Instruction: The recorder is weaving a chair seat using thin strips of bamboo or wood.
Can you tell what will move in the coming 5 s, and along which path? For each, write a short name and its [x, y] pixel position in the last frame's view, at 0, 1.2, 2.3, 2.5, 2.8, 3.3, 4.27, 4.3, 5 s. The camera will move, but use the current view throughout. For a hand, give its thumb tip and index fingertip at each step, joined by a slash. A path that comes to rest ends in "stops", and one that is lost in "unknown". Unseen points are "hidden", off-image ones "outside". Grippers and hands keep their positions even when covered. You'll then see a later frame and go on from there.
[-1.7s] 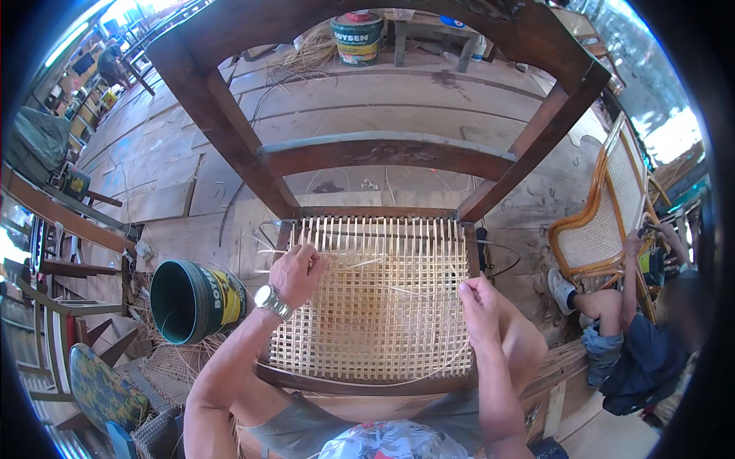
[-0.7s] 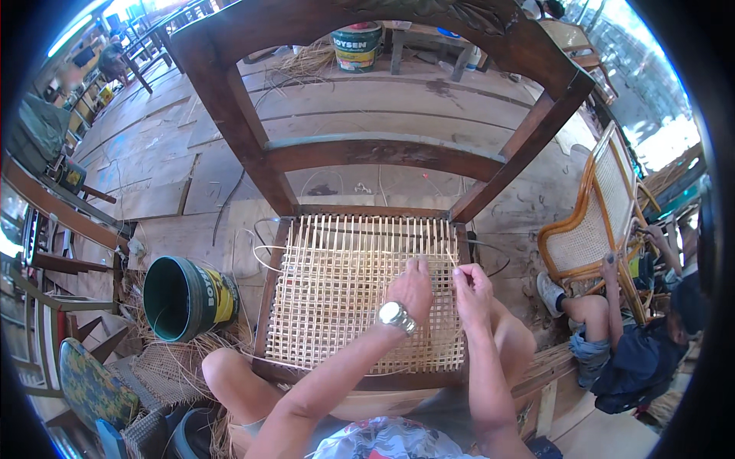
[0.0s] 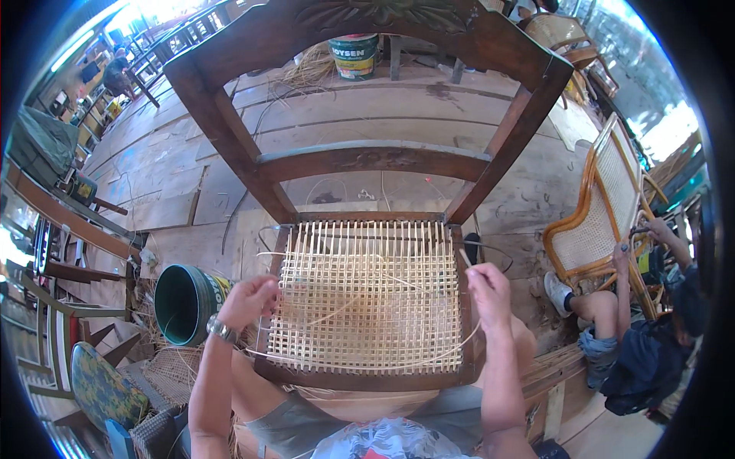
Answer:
long thin pale cane strip: [379, 367] [376, 331] [373, 337] [369, 333] [363, 327] [356, 328] [369, 330] [369, 331] [368, 324]
long dark flat weaving rod: [372, 239] [359, 238] [370, 241] [363, 240] [355, 241] [343, 242] [373, 246] stops
left hand: [275, 290]/[280, 288] [231, 237]/[226, 237] [272, 237]/[262, 245] [253, 236]/[246, 244] [237, 239]/[231, 247] [229, 243]/[224, 250] [266, 243]/[260, 249] stops
right hand: [471, 272]/[469, 273] [508, 247]/[507, 249] [483, 244]/[484, 246] [495, 243]/[495, 246] [489, 242]/[489, 246] [482, 245]/[482, 247] [518, 257]/[519, 259] stops

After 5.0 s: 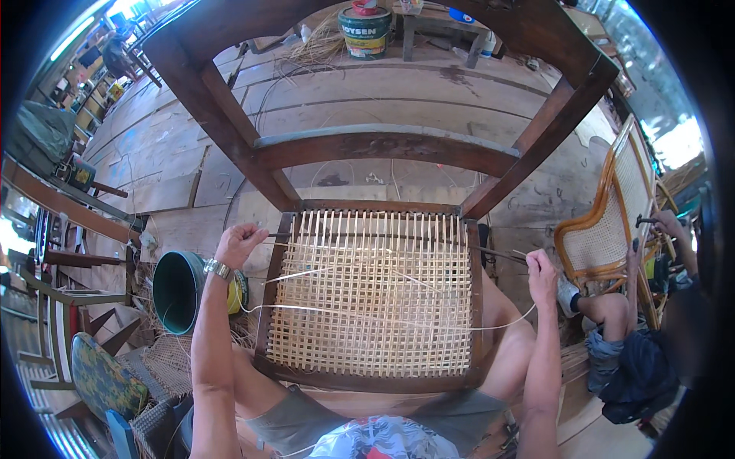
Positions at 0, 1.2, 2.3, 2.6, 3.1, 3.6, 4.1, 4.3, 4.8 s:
long thin pale cane strip: [373, 318] [342, 321] [363, 367] [365, 354] [368, 357] [373, 354] [373, 354] [370, 356] [366, 362]
left hand: [266, 233]/[260, 239] [417, 282]/[423, 276] [287, 232]/[276, 236] [285, 233]/[278, 235] [277, 236]/[271, 236] [276, 242]/[268, 242] [268, 238]/[266, 242] stops
right hand: [532, 257]/[531, 259] [530, 260]/[529, 263] [437, 230]/[439, 233] [474, 233]/[475, 232] [487, 245]/[488, 247] [499, 252]/[499, 253] [492, 250]/[492, 249] stops

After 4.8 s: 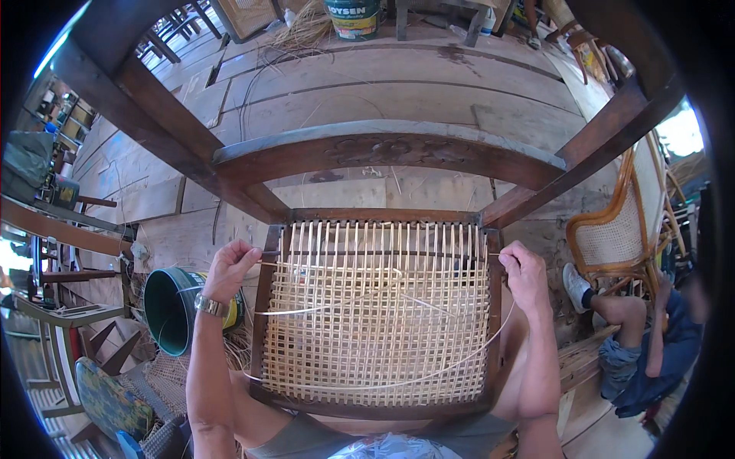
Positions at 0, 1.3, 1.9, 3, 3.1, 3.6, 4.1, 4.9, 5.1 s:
long dark flat weaving rod: [373, 252] [363, 248] [362, 246] [359, 241] [360, 241] [359, 241] [367, 250] stops
left hand: [257, 250]/[257, 257] [274, 250]/[266, 252] [275, 250]/[266, 249] [278, 247]/[268, 249] [279, 246]/[270, 248] [275, 241]/[265, 242] [207, 285]/[204, 290] [342, 288]/[347, 292] [349, 291]/[354, 294]
right hand: [506, 256]/[507, 257] [411, 250]/[417, 248] [406, 255]/[407, 251] [419, 244]/[424, 240] [415, 239]/[420, 236] [414, 248]/[415, 242] [409, 247]/[413, 240] [406, 253]/[414, 252] [412, 253]/[414, 249]

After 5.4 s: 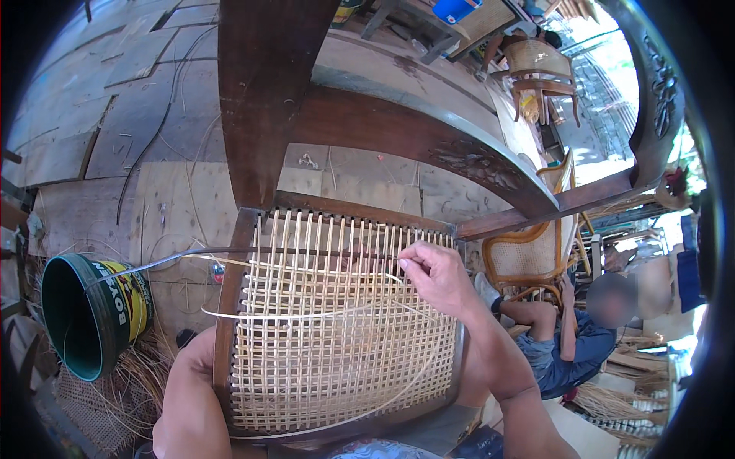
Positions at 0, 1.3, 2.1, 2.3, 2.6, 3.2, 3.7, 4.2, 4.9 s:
long thin pale cane strip: [373, 411] [299, 429] [350, 294] [306, 247] [297, 251] [291, 265] [278, 252] [286, 252] [250, 252]
long dark flat weaving rod: [333, 254] [333, 254] [361, 242] [360, 241] [386, 244] [383, 245] [366, 239] [344, 243] [353, 240]
left hand: [278, 294]/[282, 297] [213, 330]/[215, 330] [402, 297]/[389, 302] [338, 242]/[305, 254] [310, 252]/[278, 260] [297, 257]/[276, 260] [284, 254]/[269, 252] [289, 253]/[274, 253] [132, 204]/[126, 202]
right hand: [408, 262]/[408, 260] [479, 246]/[474, 252] [443, 255]/[446, 256] [442, 252]/[446, 255] [481, 250]/[484, 259] [451, 250]/[452, 255] [452, 247]/[453, 251] [455, 254]/[456, 256] [464, 255]/[464, 258]

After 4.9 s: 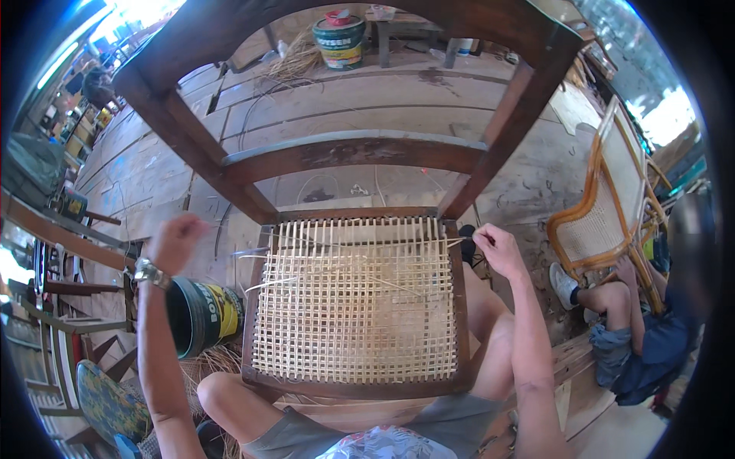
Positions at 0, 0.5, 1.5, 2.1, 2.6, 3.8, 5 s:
long thin pale cane strip: [270, 254] [351, 246] [357, 242] [361, 243] [359, 243] [366, 245] [353, 247]
long dark flat weaving rod: [362, 242] [373, 245] [388, 243] [400, 245] [390, 245] [380, 249] [380, 249]
left hand: [198, 231]/[197, 231] [441, 243]/[443, 237] [442, 246]/[442, 238] [454, 244]/[449, 238] [452, 254]/[455, 249] [356, 250]/[357, 243] [188, 282]/[194, 283]
right hand: [477, 238]/[481, 242] [464, 240]/[463, 238] [461, 236]/[461, 234] [468, 238]/[467, 237] [467, 241]/[465, 237] [521, 268]/[524, 267] [488, 250]/[491, 250]

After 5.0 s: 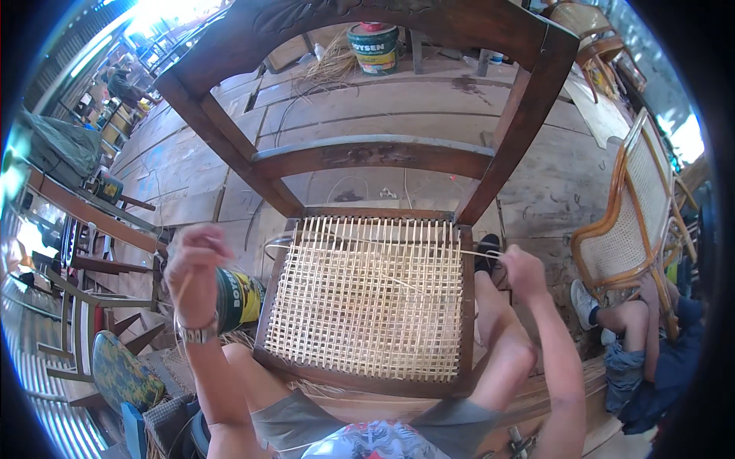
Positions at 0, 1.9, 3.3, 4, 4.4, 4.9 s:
long thin pale cane strip: [367, 242] [366, 252] [387, 244] [396, 248] stops
left hand: [213, 258]/[218, 259] [140, 239]/[137, 225] [367, 243]/[357, 239] [370, 261]/[378, 257] [377, 251]/[373, 246] [371, 257]/[366, 249]
right hand: [505, 259]/[508, 260] [559, 265]/[562, 260] [592, 287]/[595, 290] [493, 255]/[497, 261] [526, 255]/[530, 262] [545, 262]/[550, 269]

